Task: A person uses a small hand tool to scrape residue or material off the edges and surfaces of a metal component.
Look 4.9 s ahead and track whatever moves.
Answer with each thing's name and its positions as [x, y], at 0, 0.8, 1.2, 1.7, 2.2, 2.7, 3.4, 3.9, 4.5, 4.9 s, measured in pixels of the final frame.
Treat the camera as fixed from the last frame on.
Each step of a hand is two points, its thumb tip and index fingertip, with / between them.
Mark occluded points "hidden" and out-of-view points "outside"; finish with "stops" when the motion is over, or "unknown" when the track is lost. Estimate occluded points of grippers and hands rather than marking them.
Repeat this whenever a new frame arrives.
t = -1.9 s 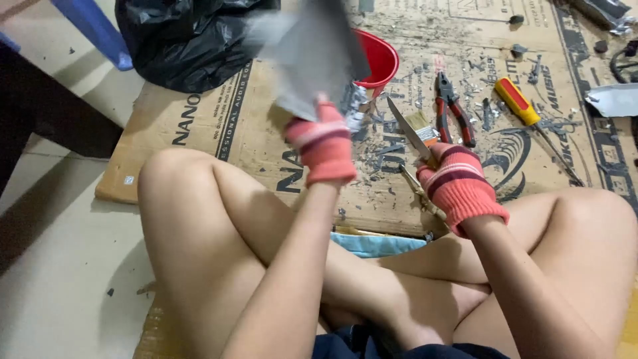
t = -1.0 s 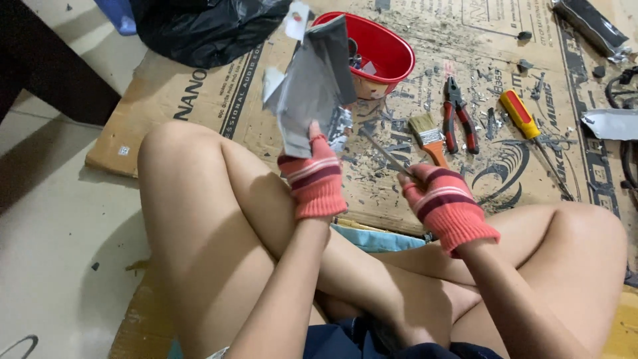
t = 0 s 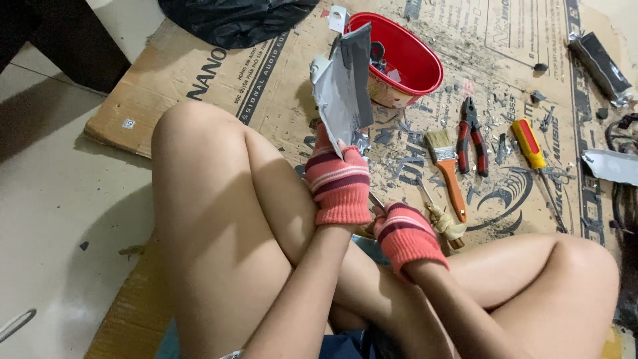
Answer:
gray metal housing panel: [342, 85] [352, 86] [346, 93] [362, 94] [366, 96] [351, 89] [352, 75] [359, 70] [363, 72] [355, 69]
yellow-handled knife: [385, 209] [400, 189] [388, 199] hidden hidden hidden [377, 175] [387, 175] [380, 182] [374, 184]
left hand: [344, 142]/[331, 125] [357, 147]/[341, 126] [351, 143]/[336, 121] [363, 144]/[345, 119] [361, 144]/[349, 118] [368, 135]/[346, 125] [373, 132]/[339, 104] [379, 129]/[347, 97] [384, 128]/[354, 106] [355, 125]/[333, 101]
right hand: [384, 203]/[390, 210] [388, 192]/[395, 200] [391, 196]/[398, 205] [367, 195]/[373, 203] [373, 196]/[378, 202] [361, 200]/[366, 206] [384, 180]/[382, 184] [384, 179]/[380, 182] [373, 180]/[370, 182] [366, 184]/[371, 192]

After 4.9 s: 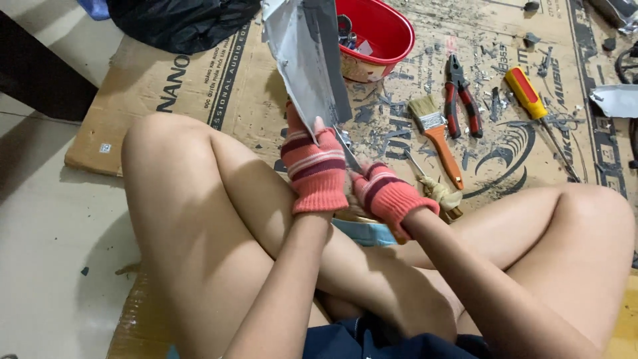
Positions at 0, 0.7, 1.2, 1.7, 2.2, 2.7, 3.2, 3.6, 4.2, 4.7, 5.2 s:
gray metal housing panel: [309, 60] [339, 66] [325, 69] [335, 65] [330, 72] [328, 74] [334, 64] [324, 62] [295, 63] [325, 70] [329, 70]
yellow-handled knife: [359, 172] [373, 190] [374, 218] [377, 214] [375, 217] [384, 213] [376, 219] [392, 190] [390, 146] [374, 148] [371, 160]
left hand: [321, 118]/[294, 97] [342, 132]/[320, 95] [338, 125]/[326, 117] [340, 133]/[330, 127] [343, 129]/[328, 124] [341, 129]/[325, 121] [341, 128]/[323, 121] [337, 126]/[321, 122] [312, 138]/[301, 104] [333, 135]/[326, 136] [333, 137]/[323, 120]
right hand: [350, 174]/[358, 181] [350, 197]/[364, 199] [360, 224]/[374, 220] [354, 195]/[357, 196] [349, 191]/[351, 200] [364, 177]/[361, 196] [368, 186]/[361, 201] [374, 191]/[379, 197] [390, 156]/[387, 154] [375, 159]/[384, 164] [365, 159]/[385, 185]

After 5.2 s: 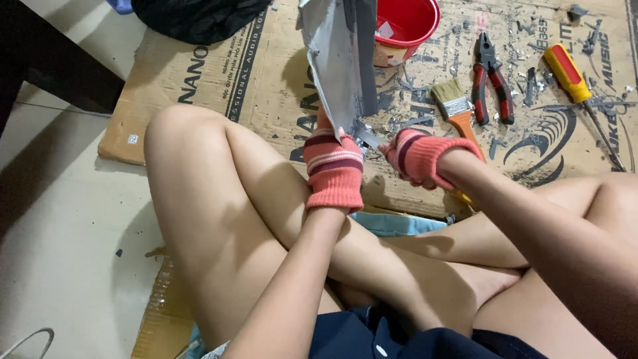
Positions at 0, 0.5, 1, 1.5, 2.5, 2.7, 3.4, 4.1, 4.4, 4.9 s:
gray metal housing panel: [342, 60] [333, 60] [341, 62] [331, 61] [358, 55] [377, 58] [353, 60] [352, 61] [361, 56] [361, 61]
left hand: [346, 129]/[337, 112] [344, 128]/[342, 129] [346, 130]/[343, 125] [344, 129]/[340, 134] [351, 128]/[343, 102] [361, 135]/[348, 105] [344, 134]/[337, 107] [349, 131]/[337, 104] [354, 126]/[346, 105] [353, 128]/[349, 113]
right hand: [383, 151]/[404, 177] [388, 158]/[396, 172] [384, 152]/[398, 169] [385, 151]/[390, 163] [393, 141]/[407, 160] [392, 148]/[403, 165] [377, 166]/[386, 176] [385, 155]/[397, 168] [390, 152]/[395, 160] [388, 153]/[399, 164]

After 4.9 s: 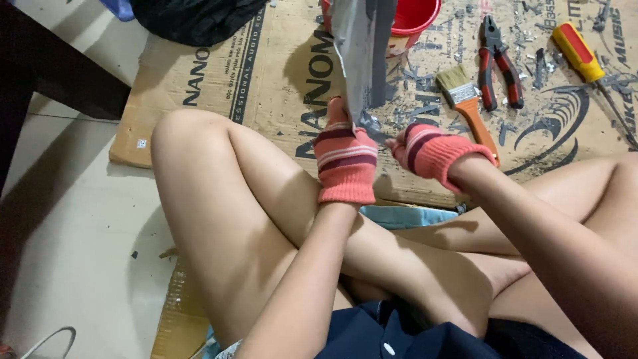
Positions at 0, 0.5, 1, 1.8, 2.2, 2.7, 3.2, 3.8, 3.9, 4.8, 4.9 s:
gray metal housing panel: [361, 55] [324, 49] [311, 64] [316, 59] [317, 57] [310, 62] [304, 58] [319, 51] [326, 52] [297, 60] [295, 66]
yellow-handled knife: [394, 144] [392, 147] [387, 152] [387, 151] [387, 146] [394, 149] [395, 158] [395, 145] [392, 155] [396, 148] [392, 158]
left hand: [356, 125]/[351, 110] [342, 126]/[339, 126] [327, 109]/[315, 111] [338, 121]/[326, 124] [335, 120]/[319, 118] [332, 116]/[316, 122] [331, 113]/[315, 125] [340, 120]/[319, 116] [342, 122]/[318, 109] [322, 110]/[304, 128] [322, 111]/[304, 128]
right hand: [394, 148]/[407, 159] [392, 154]/[400, 162] [386, 156]/[391, 165] [385, 161]/[391, 169] [386, 148]/[391, 160] [390, 158]/[395, 167] [390, 164]/[396, 169] [388, 161]/[399, 162] [387, 166]/[399, 172] [393, 155]/[398, 165] [392, 162]/[397, 171]

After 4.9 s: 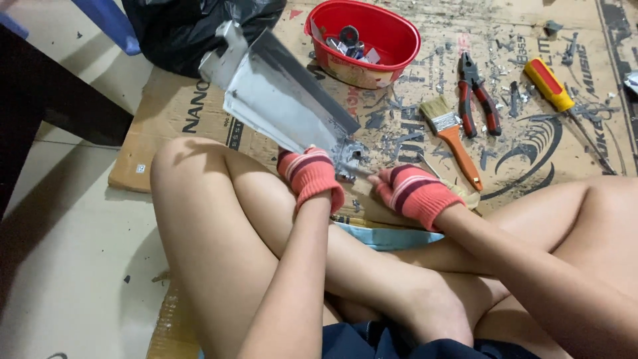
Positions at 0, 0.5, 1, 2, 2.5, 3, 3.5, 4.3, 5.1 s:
gray metal housing panel: [282, 98] [281, 104] [281, 102] [285, 85] [292, 87] [302, 77] [300, 84] [298, 84] [272, 88]
yellow-handled knife: [375, 179] [378, 183] [383, 179] [384, 169] [382, 172] [378, 182] [371, 176] [369, 180] [478, 147]
left hand: [307, 137]/[292, 153] [307, 138]/[291, 152] [306, 140]/[289, 153] [314, 139]/[292, 151] [318, 135]/[297, 143] [324, 139]/[303, 139] [320, 140]/[298, 126] [319, 142]/[302, 127] [303, 127]/[291, 138]
right hand: [374, 183]/[380, 191] [376, 185]/[384, 193] [380, 183]/[385, 190] [379, 174]/[387, 185] [383, 176]/[387, 189] [382, 186]/[384, 186] [371, 180]/[378, 186] [373, 180]/[379, 187] [451, 137]/[456, 130]

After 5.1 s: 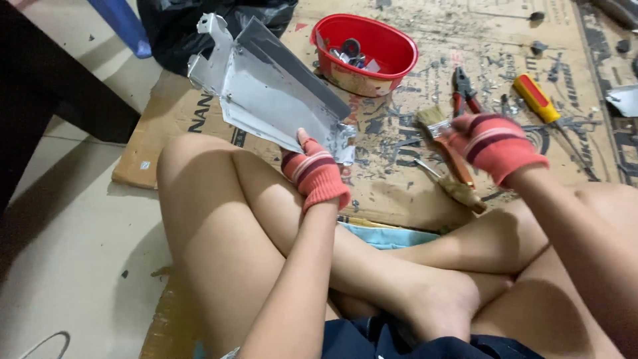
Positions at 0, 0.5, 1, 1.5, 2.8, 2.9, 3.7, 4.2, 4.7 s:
gray metal housing panel: [273, 92] [283, 85] [284, 84] [285, 84] [288, 80] [293, 79] [284, 78] [289, 93] [272, 98]
yellow-handled knife: [469, 145] [530, 159] stops
orange-handled paintbrush: [444, 140] [447, 140] [460, 126] [427, 136] [393, 127] [369, 134] [369, 121] [404, 147] [374, 157]
left hand: [303, 129]/[291, 141] [306, 132]/[306, 141] [314, 124]/[306, 141] [310, 124]/[301, 131] [308, 127]/[280, 118] [309, 127]/[282, 116] [308, 129]/[281, 121] [297, 115]/[289, 121] [285, 118]/[283, 131]
right hand: [444, 141]/[448, 135] [452, 157]/[468, 143] [464, 143]/[447, 139] [452, 146]/[414, 130] [367, 114]/[368, 118] [358, 117]/[356, 124] [352, 104]/[353, 104] [410, 117]/[399, 128] [350, 146]/[354, 143]

